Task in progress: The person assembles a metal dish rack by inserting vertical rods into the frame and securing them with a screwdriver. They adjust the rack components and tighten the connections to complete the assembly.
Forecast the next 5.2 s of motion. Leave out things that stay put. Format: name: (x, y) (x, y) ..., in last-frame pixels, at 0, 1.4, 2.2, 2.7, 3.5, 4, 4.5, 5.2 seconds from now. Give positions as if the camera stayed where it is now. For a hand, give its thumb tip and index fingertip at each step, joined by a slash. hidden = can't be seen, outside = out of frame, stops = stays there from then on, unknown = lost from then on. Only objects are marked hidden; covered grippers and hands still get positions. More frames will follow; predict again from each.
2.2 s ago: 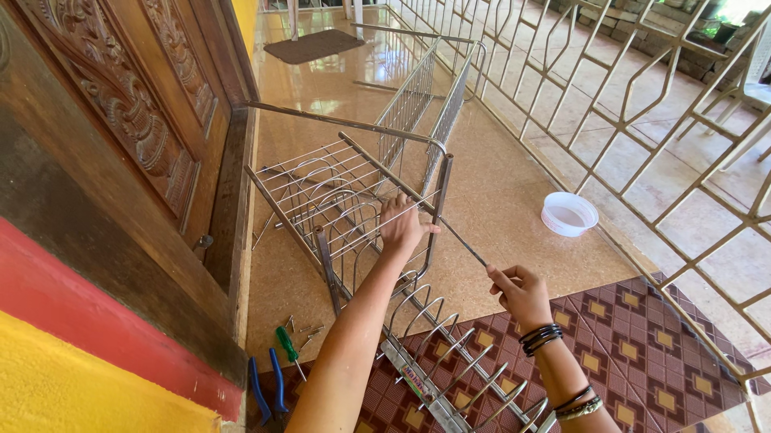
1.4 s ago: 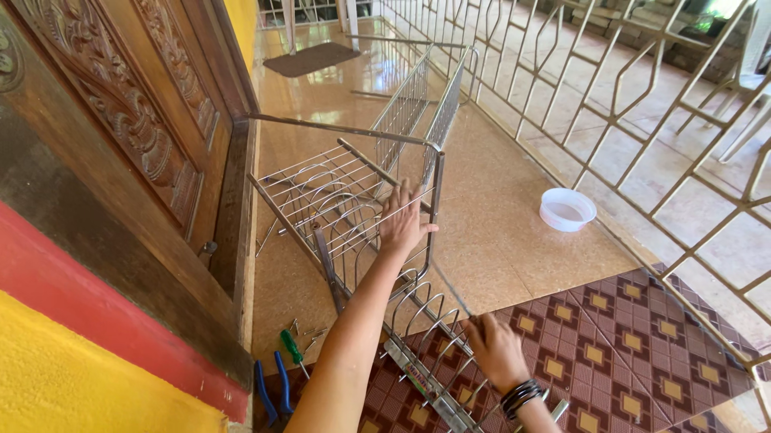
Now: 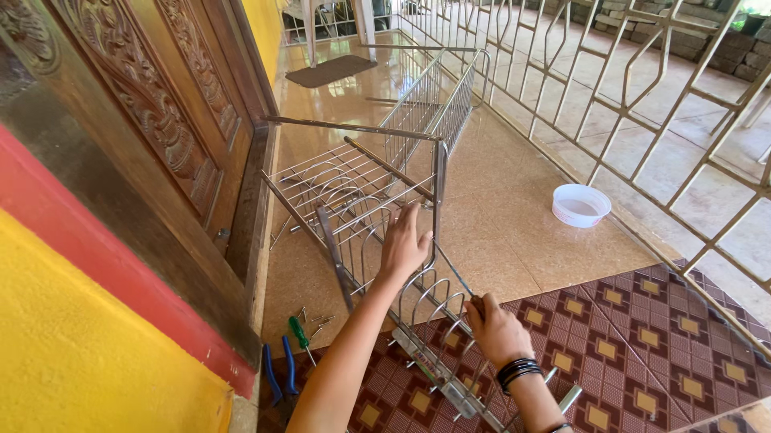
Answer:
wire dish rack section with plate loops: (379, 259) (452, 241) (484, 240) (488, 246) stops
thin metal rod-like tool: (458, 277) (518, 272) (582, 263) (500, 340) (453, 313) (453, 313) (451, 324) (435, 320)
left hand: (430, 231)/(416, 202) (435, 314)/(431, 288) (440, 309)/(423, 280) (443, 302)/(428, 274) (424, 294)/(416, 273) (418, 298)/(421, 277) (415, 302)/(420, 276) (389, 287)/(388, 274)
right hand: (468, 302)/(482, 310) (530, 303)/(545, 303) (588, 284)/(606, 289) (500, 338)/(502, 330) (474, 336)/(482, 327) (472, 332)/(480, 324) (465, 342)/(474, 334) (464, 338)/(467, 320)

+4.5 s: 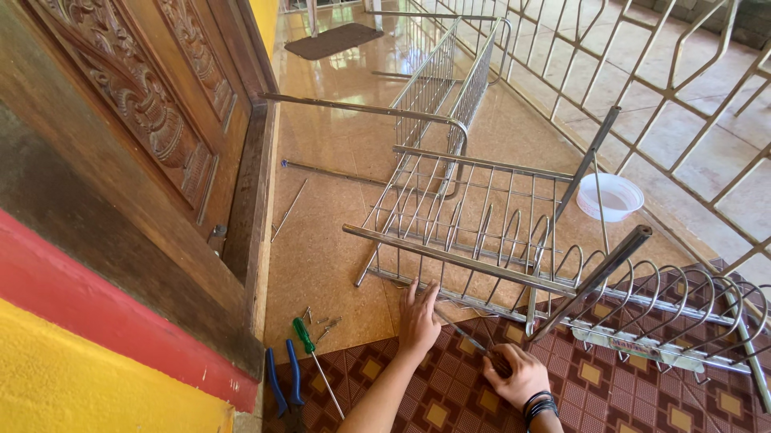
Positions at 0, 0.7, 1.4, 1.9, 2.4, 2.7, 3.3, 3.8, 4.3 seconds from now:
wire dish rack section with plate loops: (520, 253) (520, 253) (520, 259) (524, 257) (513, 256) (513, 255) (487, 254) (482, 254) (475, 251)
thin metal rod-like tool: (470, 338) (452, 331) (458, 328) (463, 321) (464, 317) (471, 321) (456, 322) (465, 320) hidden
left hand: (429, 311)/(435, 283) (401, 294)/(401, 280) (386, 276)/(372, 268) (394, 282)/(377, 275) (419, 300)/(415, 282) (439, 307)/(428, 293) (426, 319)/(412, 303) (439, 316)/(422, 290) (336, 253)/(337, 256)
right hand: (485, 358)/(495, 350) (484, 352)/(487, 333) (486, 346)/(498, 328) (490, 345)/(497, 332) (490, 336)/(499, 322) (492, 338)/(500, 323) (483, 331)/(484, 320) (490, 329)/(497, 310) (460, 232)/(462, 231)

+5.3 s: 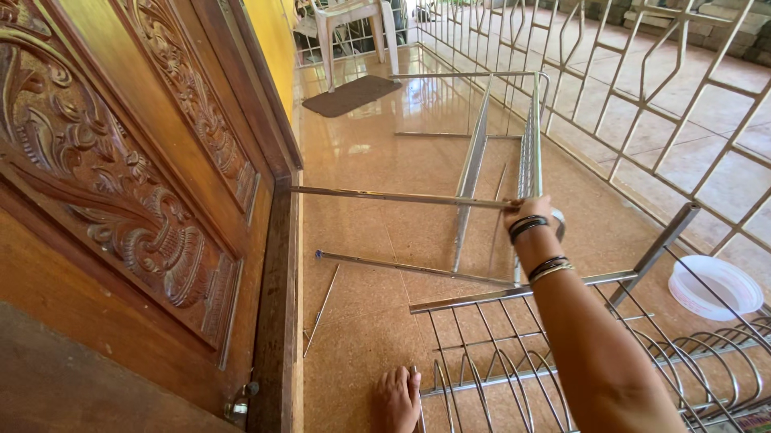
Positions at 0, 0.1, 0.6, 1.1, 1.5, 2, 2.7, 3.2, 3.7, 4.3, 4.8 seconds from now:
two-tier metal rack frame with legs: (488, 162) (496, 161) (503, 166) (489, 167) (494, 165) (482, 135) (486, 93) (474, 63) (477, 67) (482, 72) (499, 76)
left hand: (416, 373)/(405, 381) (417, 373)/(405, 383) (420, 375)/(407, 384) (405, 357)/(376, 340) (398, 354)/(380, 335) (408, 351)/(396, 329) (416, 344)/(403, 320) (402, 339)/(374, 323) stops
right hand: (549, 197)/(531, 198) (567, 187)/(547, 190) (615, 125)/(593, 130) (599, 169)/(591, 178) (601, 160)/(600, 163) (593, 95)/(599, 101) outside/(589, 6) outside unknown

